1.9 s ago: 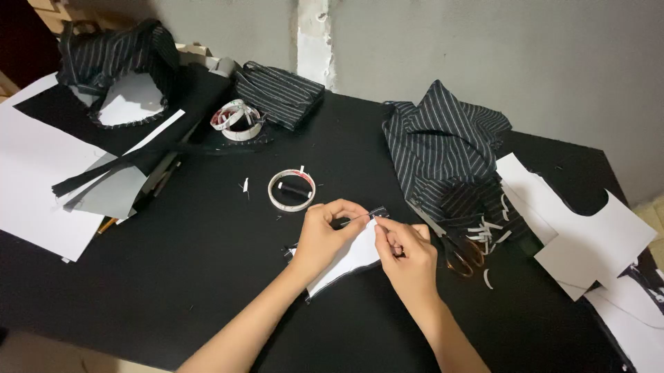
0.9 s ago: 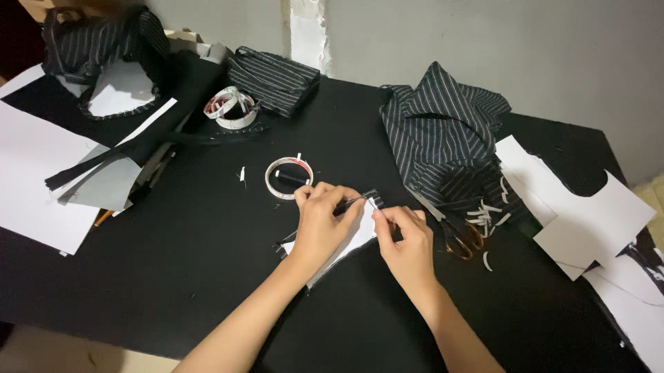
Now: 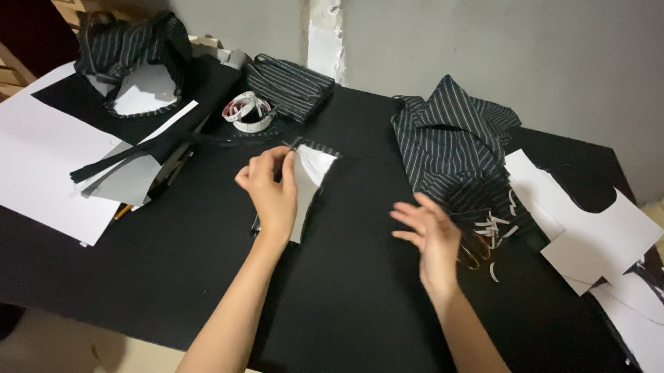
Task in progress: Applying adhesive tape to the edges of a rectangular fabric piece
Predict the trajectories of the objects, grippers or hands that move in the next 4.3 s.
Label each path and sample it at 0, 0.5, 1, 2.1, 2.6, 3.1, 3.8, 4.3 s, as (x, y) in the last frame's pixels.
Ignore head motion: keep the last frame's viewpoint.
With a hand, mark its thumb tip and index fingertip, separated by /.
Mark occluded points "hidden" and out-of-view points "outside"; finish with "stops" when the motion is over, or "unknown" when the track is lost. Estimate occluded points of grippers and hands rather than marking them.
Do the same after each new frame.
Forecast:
rectangular pinstriped fabric piece with white backing: (301, 190) (344, 227) (317, 210) (345, 234) (345, 237) (348, 245) (349, 241) (294, 210)
sewing needle with black thread: hidden (382, 217) hidden (388, 215) (384, 217) (381, 221) (366, 212) hidden
left hand: (291, 153)/(292, 155) (376, 221)/(379, 199) (350, 193)/(352, 197) (380, 216)/(382, 219) (381, 220)/(383, 224) (384, 224)/(384, 229) (378, 219)/(377, 217) (321, 178)/(320, 178)
right hand: (419, 213)/(414, 196) (389, 218)/(383, 214) (570, 212)/(575, 207) (402, 213)/(396, 216) (400, 215)/(393, 218) (396, 221)/(390, 221) (398, 214)/(399, 204) (476, 196)/(477, 195)

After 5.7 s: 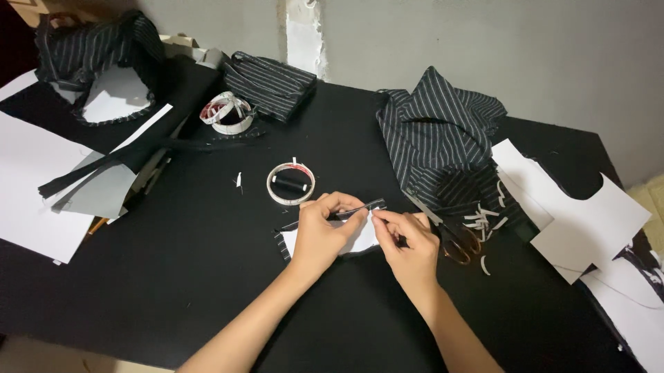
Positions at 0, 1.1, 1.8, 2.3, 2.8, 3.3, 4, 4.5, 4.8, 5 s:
rectangular pinstriped fabric piece with white backing: (334, 232) (330, 236) (328, 228) (302, 213) (332, 238) (332, 240) (339, 249) (340, 255) (343, 256) (348, 258)
left hand: (367, 214)/(363, 210) (371, 220)/(373, 218) (366, 216)/(365, 219) (331, 188)/(334, 190) (366, 217)/(370, 217) (364, 214)/(370, 217) (368, 226)/(371, 225) (373, 229)/(374, 228) (371, 229)/(373, 228) (376, 231)/(376, 233)
right hand: (376, 218)/(375, 214) (380, 216)/(378, 231) (453, 198)/(447, 196) (590, 216)/(586, 223) (382, 217)/(375, 211) (385, 217)/(380, 214) (384, 223)/(378, 222) (385, 222)/(380, 222) (387, 221)/(379, 220) (390, 220)/(383, 221)

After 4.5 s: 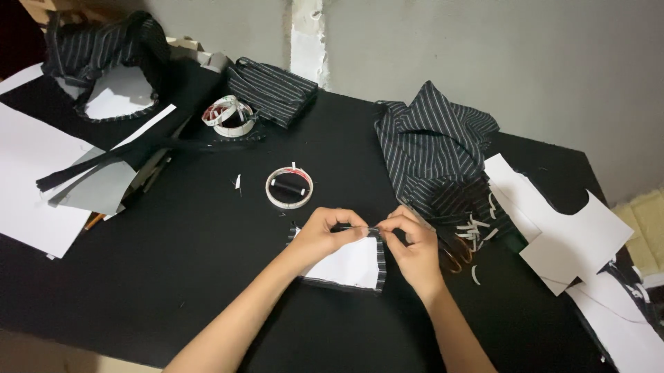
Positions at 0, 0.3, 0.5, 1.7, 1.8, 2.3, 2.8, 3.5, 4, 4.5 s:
rectangular pinstriped fabric piece with white backing: (336, 259) (339, 261) (344, 263) (331, 245) (330, 245) (305, 228) (233, 202) (336, 240) stops
sewing needle with black thread: (371, 228) hidden hidden (351, 221) (349, 219) hidden hidden (371, 216) stops
left hand: (370, 235)/(371, 235) (368, 235)/(369, 234) (373, 237)/(373, 240) (362, 227)/(359, 226) (361, 225)/(360, 224) (336, 206)/(333, 207) (260, 158)/(261, 162) (369, 221)/(367, 212) stops
right hand: (381, 229)/(376, 229) (383, 228)/(375, 227) (385, 227)/(380, 228) (369, 233)/(372, 237) (376, 224)/(378, 227) (397, 221)/(387, 228) (525, 205)/(520, 201) (374, 224)/(375, 220) stops

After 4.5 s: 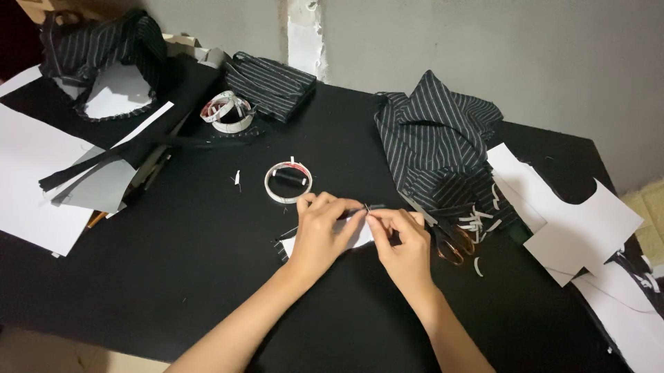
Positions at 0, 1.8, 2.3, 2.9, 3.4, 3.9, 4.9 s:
rectangular pinstriped fabric piece with white backing: (332, 234) (307, 214) (323, 229) (334, 242) (336, 245) (341, 252) (344, 243)
sewing needle with black thread: (367, 209) hidden hidden (371, 216) (371, 220) (373, 226) hidden
left hand: (363, 213)/(361, 209) (339, 195)/(341, 198) (356, 211)/(358, 211) (365, 223)/(370, 224) (370, 228)/(371, 227) (372, 233)/(373, 231) (361, 217)/(361, 216)
right hand: (369, 218)/(369, 217) (532, 211)/(524, 213) (467, 189)/(462, 185) (387, 219)/(374, 214) (388, 218)/(377, 221) (387, 223)/(380, 226) (395, 207)/(391, 195)

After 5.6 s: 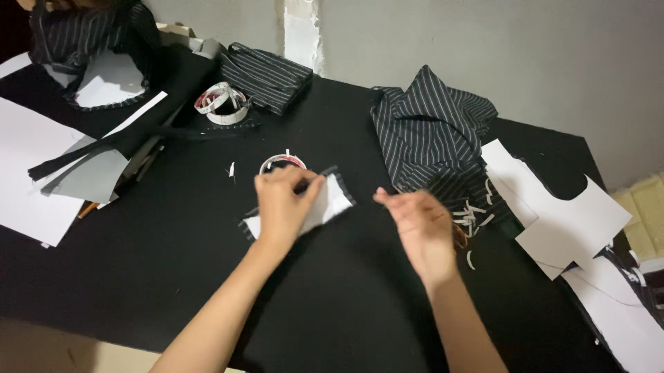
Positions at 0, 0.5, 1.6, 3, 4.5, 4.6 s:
rectangular pinstriped fabric piece with white backing: (299, 207) (237, 185) (333, 240) (332, 256) (339, 238) (340, 237)
left hand: (319, 180)/(316, 183) (251, 152)/(248, 155) (359, 213)/(358, 202) (366, 220)/(367, 222) (355, 204)/(352, 193) (359, 206)/(354, 195)
right hand: (408, 202)/(402, 199) (513, 191)/(526, 180) (367, 215)/(365, 210) (374, 215)/(364, 223) (365, 215)/(364, 212) (367, 216)/(363, 213)

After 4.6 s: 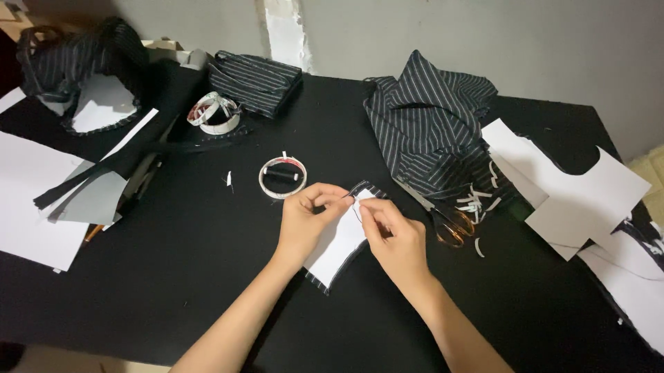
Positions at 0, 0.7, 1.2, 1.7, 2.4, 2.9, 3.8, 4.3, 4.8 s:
rectangular pinstriped fabric piece with white backing: (337, 236) (339, 240) (331, 234) (327, 213) (326, 208) (328, 223) (296, 208) (300, 213) (322, 229)
left hand: (353, 202)/(348, 192) (356, 207)/(354, 199) (345, 197)/(345, 196) (402, 269)/(415, 264) (437, 273)/(439, 254) (358, 210)/(359, 202) (326, 195)/(327, 198) (327, 193)/(330, 196) (351, 209)/(354, 210)
right hand: (362, 212)/(358, 209) (365, 209)/(359, 207) (369, 206)/(367, 199) (372, 200)/(375, 202) (377, 196)/(378, 194) (373, 203)/(367, 199) (567, 183)/(562, 195) (568, 194)/(569, 178) (380, 198)/(376, 196)

